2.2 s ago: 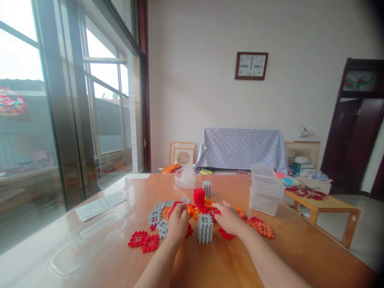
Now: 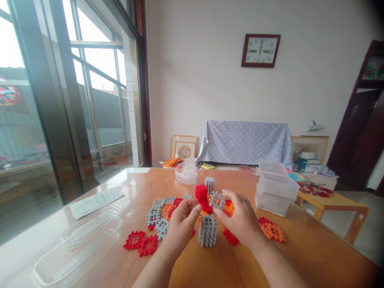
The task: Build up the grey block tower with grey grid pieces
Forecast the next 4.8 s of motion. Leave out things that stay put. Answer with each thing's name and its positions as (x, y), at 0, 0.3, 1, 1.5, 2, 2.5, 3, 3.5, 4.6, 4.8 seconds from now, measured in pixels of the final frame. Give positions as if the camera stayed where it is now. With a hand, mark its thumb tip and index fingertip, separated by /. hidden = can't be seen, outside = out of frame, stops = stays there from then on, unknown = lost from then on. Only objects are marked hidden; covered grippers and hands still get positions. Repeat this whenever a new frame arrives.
grey grid piece: (217, 200) (206, 208) (206, 217) (208, 216) (208, 219) stops
grey grid piece: hidden hidden hidden hidden hidden hidden (201, 209) (201, 209) (222, 196) (232, 195)
left hand: (202, 207)/(202, 204) (200, 208)/(201, 212) (200, 208)/(203, 211) (195, 210)/(197, 210) (192, 212)/(193, 210) (191, 214)/(192, 211) (189, 212)/(191, 211) (187, 211)/(189, 210) (190, 207)/(190, 210) (191, 206)/(191, 209)
right hand: (219, 209)/(223, 196) (209, 219)/(212, 205) (213, 226)/(208, 211) (217, 223)/(213, 213) (222, 211)/(215, 204) (218, 221)/(209, 219) (217, 218)/(213, 215) (207, 208)/(205, 209) (229, 195)/(225, 194) (239, 194)/(235, 191)

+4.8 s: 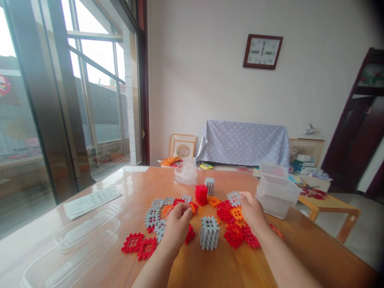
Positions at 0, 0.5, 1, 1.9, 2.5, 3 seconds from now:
grey grid piece: (235, 198) (213, 214) (210, 213) (209, 216) (211, 220) (211, 222)
left hand: (193, 209)/(193, 211) (206, 211)/(209, 213) (205, 214)/(200, 208) (207, 216)/(199, 216) (199, 214)/(197, 215) (192, 212)/(196, 210)
right hand: (241, 196)/(237, 194) (228, 219)/(221, 207) (223, 224)/(217, 208) (217, 227)/(212, 206) (219, 228)/(215, 202) (231, 226)/(229, 231)

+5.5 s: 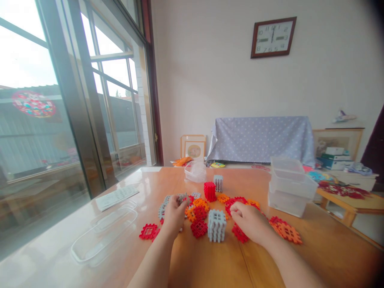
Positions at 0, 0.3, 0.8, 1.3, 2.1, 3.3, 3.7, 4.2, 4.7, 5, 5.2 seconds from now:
grey grid piece: hidden (200, 203) (214, 213) (217, 211) (218, 214) stops
red grid piece: (199, 228) (199, 228) (199, 228) (199, 228) (199, 228) (199, 228) (202, 228) (204, 210) hidden hidden hidden
right hand: (234, 212)/(232, 216) (232, 206)/(226, 200) (223, 223)/(215, 200) (224, 220)/(221, 205) (226, 210)/(223, 201) (229, 206)/(226, 205) (231, 203)/(228, 211) (228, 205)/(225, 212) (231, 201)/(227, 208) stops

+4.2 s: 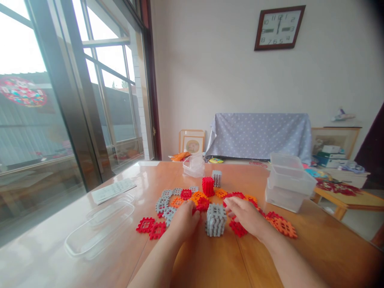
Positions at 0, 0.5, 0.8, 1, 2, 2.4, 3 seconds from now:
left hand: (196, 214)/(196, 214) (186, 203)/(190, 196) (189, 212)/(190, 209) (190, 214)/(191, 212) (193, 207)/(196, 203) (194, 199)/(195, 197) (198, 200)/(197, 199)
right hand: (227, 200)/(223, 207) (230, 197)/(225, 203) (229, 197)/(225, 203) (230, 197)/(226, 204) (238, 187)/(236, 184) (219, 195)/(220, 192) (224, 201)/(224, 198)

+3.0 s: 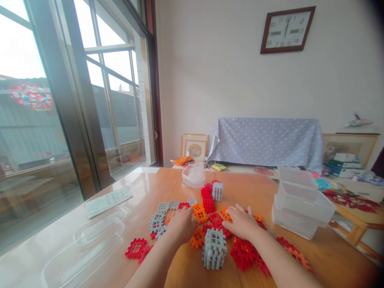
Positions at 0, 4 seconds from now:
left hand: (196, 221)/(194, 219) (225, 177)/(232, 192)
right hand: (226, 222)/(226, 217) (241, 185)/(239, 186)

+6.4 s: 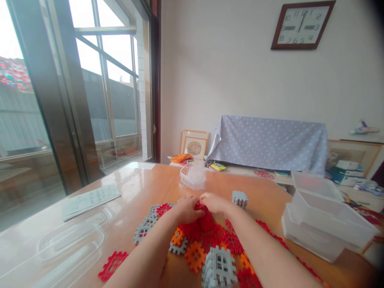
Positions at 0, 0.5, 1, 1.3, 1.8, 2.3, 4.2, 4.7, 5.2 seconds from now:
stack of red pieces: (200, 210) (195, 220) hidden hidden hidden hidden hidden hidden hidden
left hand: (204, 216)/(200, 207) (188, 229)/(187, 221) (176, 242)/(181, 241) (167, 238)/(174, 236) (185, 275)/(185, 236) (173, 243)/(180, 232) (164, 285)/(164, 252) (162, 246)/(159, 253) (175, 223)/(181, 222)
right hand: (199, 202)/(200, 204) (211, 199)/(208, 199) (253, 226)/(247, 220) (261, 238)/(254, 227) outside/(245, 243) (266, 271)/(252, 239) unknown

